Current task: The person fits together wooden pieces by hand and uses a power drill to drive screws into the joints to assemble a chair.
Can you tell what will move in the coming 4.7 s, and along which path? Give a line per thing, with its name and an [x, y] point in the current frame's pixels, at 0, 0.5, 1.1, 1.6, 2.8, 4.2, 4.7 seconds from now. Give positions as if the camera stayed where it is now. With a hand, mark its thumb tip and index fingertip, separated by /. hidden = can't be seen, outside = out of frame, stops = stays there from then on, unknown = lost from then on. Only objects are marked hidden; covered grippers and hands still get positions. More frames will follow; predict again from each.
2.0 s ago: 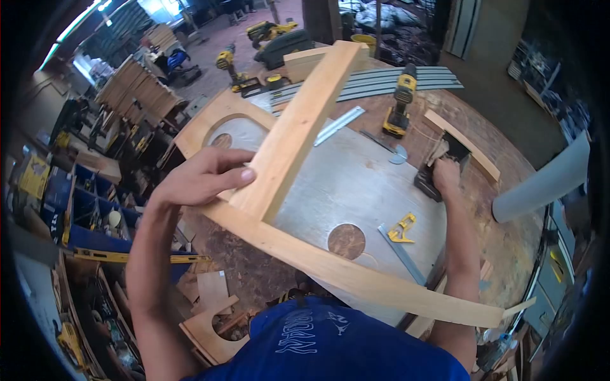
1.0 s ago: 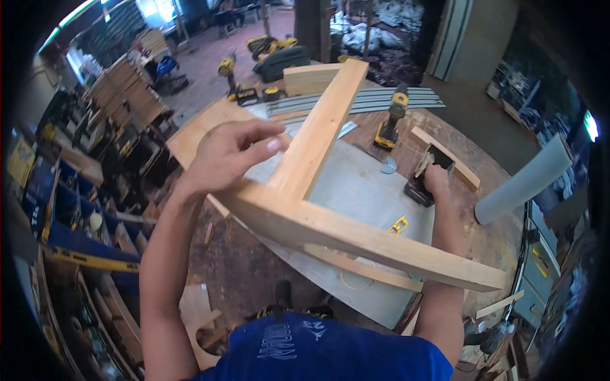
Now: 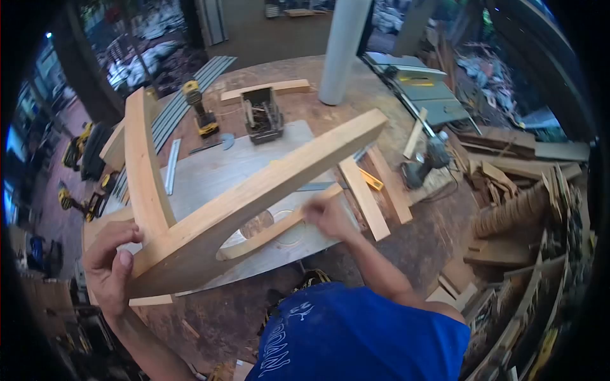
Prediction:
wooden chair side panel with attached curved rail: [189, 252] [185, 281] [189, 234] [189, 272] [149, 310] [185, 287] [186, 285]
grey cordless impact driver: [426, 162] [426, 162] [426, 162] [434, 163] [219, 336] [268, 363] [264, 357]
long dark screw: hidden [142, 252] [123, 246] [111, 242] [110, 260] [191, 297] [191, 299]
left hand: [132, 251]/[136, 231] [147, 264]/[145, 250] [99, 234]/[105, 235] [88, 239]/[91, 228] [96, 260]/[105, 242] [157, 261]/[157, 234] [158, 262]/[160, 245]
right hand: [306, 216]/[306, 212] [139, 260]/[134, 246] [452, 186]/[466, 179] [424, 156]/[432, 154] [202, 338]/[200, 330] [249, 360]/[254, 348] [250, 354]/[252, 345]

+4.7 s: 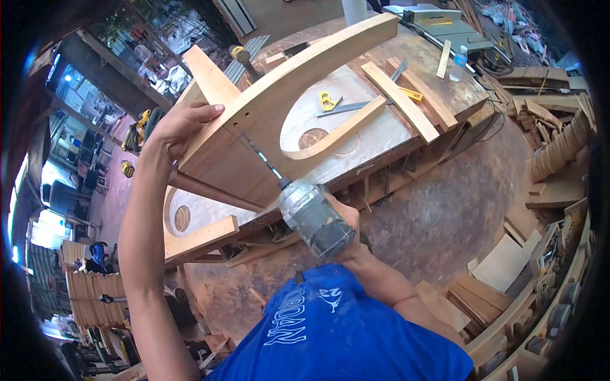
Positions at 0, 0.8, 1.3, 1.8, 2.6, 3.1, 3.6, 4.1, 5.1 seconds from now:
wooden chair side panel with attached curved rail: [243, 145] [257, 139] [257, 139] [258, 138] [257, 143] [254, 134] [244, 137] stops
grey cordless impact driver: [316, 219] [301, 223] [298, 225] [298, 218] [307, 224] [309, 217] [311, 219] [311, 215] [303, 197]
long dark screw: [245, 138] [246, 140] [246, 140] [243, 135] [243, 135] [244, 130] [239, 130] [238, 127] [235, 127]
left hand: [222, 107]/[224, 114] [241, 139]/[215, 90] [246, 138]/[219, 90] [243, 134]/[220, 88] [238, 131]/[218, 91] [210, 104]/[206, 89] [225, 103]/[228, 116] stops
right hand: [302, 218]/[303, 198] [288, 235]/[303, 194] [288, 237]/[304, 193] [290, 226]/[302, 188] [297, 230]/[307, 190] [299, 226]/[310, 185] [293, 230]/[302, 190] [296, 226]/[303, 186] [293, 208]/[296, 165]

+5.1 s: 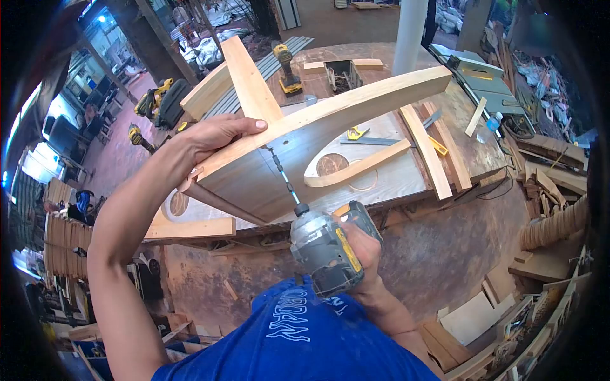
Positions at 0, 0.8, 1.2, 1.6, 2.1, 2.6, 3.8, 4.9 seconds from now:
wooden chair side panel with attached curved rail: [276, 160] [271, 157] [270, 159] [271, 159] [273, 161] [275, 163] [290, 165] [294, 169]
grey cordless impact driver: [327, 251] [320, 240] [317, 239] [319, 240] [321, 239] [324, 238] [495, 192] [485, 139]
left hand: [265, 123]/[266, 136] [262, 121]/[265, 135] [263, 122]/[264, 139] [266, 123]/[265, 142] [266, 126]/[265, 143] [268, 127]/[268, 143] [266, 136]/[266, 135] [285, 114]/[258, 127]
right hand: [312, 255]/[326, 215] [310, 240]/[321, 202] [311, 236]/[320, 198] [312, 238]/[325, 201] [320, 230]/[324, 198] [323, 230]/[326, 198] [479, 189]/[486, 183] [483, 158]/[497, 164]

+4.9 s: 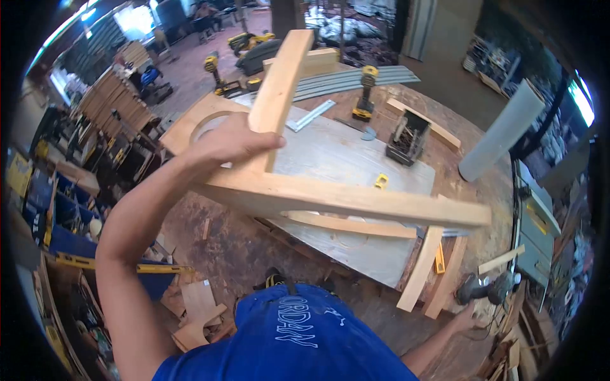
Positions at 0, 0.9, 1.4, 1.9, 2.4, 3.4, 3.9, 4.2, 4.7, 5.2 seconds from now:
wooden chair side panel with attached curved rail: [262, 193] [113, 126] [81, 129] [56, 144] [64, 158] [95, 97] [169, 58] [164, 61] [151, 62] [168, 62]
wooden chair side panel with arched cutout: [186, 129] [186, 129] [186, 129] [140, 122] [123, 127] [261, 59] [334, 93] [319, 86] [312, 87] [281, 108]
left hand: [282, 145]/[266, 138] [143, 125]/[149, 73] [101, 120]/[97, 77] [73, 167]/[63, 137] [77, 188]/[68, 165] [110, 117]/[98, 98] [175, 92]/[179, 70] [175, 102]/[176, 82] [216, 147]/[226, 104] [257, 167]/[267, 119]
right hand: [471, 302]/[479, 317] [229, 235]/[242, 195] [198, 173]/[207, 149] [184, 165]/[189, 154] [181, 155]/[176, 138] [239, 161]/[254, 131] [296, 188]/[325, 168] [295, 184]/[320, 160] [290, 180]/[314, 159] [285, 188]/[313, 166]

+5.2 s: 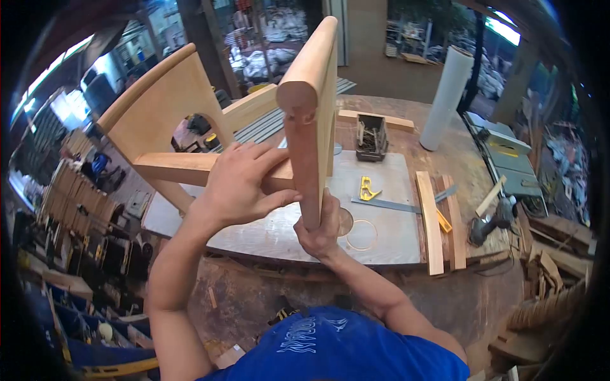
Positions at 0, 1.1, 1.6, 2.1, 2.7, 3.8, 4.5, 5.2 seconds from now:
wooden chair side panel with attached curved rail: [164, 124] [145, 154] [153, 145] [150, 151] [147, 152] [144, 150] [142, 151] [150, 144]
wooden chair side panel with arched cutout: [310, 138] [302, 163] [309, 153] [307, 159] [308, 154] [294, 153] [323, 145] [318, 148]
left hand: [294, 198]/[288, 155] [299, 205]/[293, 166] [300, 205]/[288, 164] [300, 205]/[291, 166] [291, 201]/[287, 171] [259, 207]/[227, 188] [313, 202]/[292, 159] [308, 205]/[305, 172]
right hand: [303, 216]/[327, 184] [328, 197]/[329, 142] [326, 202]/[336, 141] [328, 199]/[320, 152] [321, 193]/[327, 142] [330, 199]/[315, 168] [341, 199]/[340, 152] [336, 200]/[337, 143]

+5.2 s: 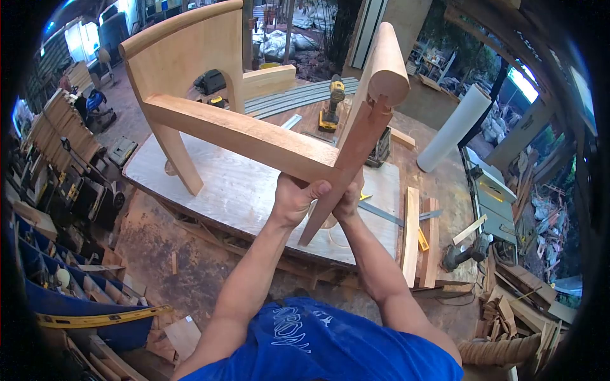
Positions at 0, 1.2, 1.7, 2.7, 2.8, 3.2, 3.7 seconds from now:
wooden chair side panel with attached curved rail: [181, 76] [193, 77] [198, 79] [196, 89] [195, 89] [194, 94] [239, 84]
wooden chair side panel with arched cutout: [362, 133] [355, 135] [352, 137] [354, 144] [351, 140] [352, 135] [356, 125]
left hand: [326, 187]/[324, 155] [320, 186]/[318, 164] [339, 196]/[325, 165] [350, 195]/[321, 156] [352, 190]/[321, 152] [350, 189]/[320, 155] [341, 189]/[312, 151]
right hand: [354, 188]/[358, 137] [353, 187]/[362, 138] [353, 185]/[362, 138] [354, 185]/[362, 138] [352, 182]/[360, 136] [351, 183]/[360, 139] [371, 224]/[382, 206]

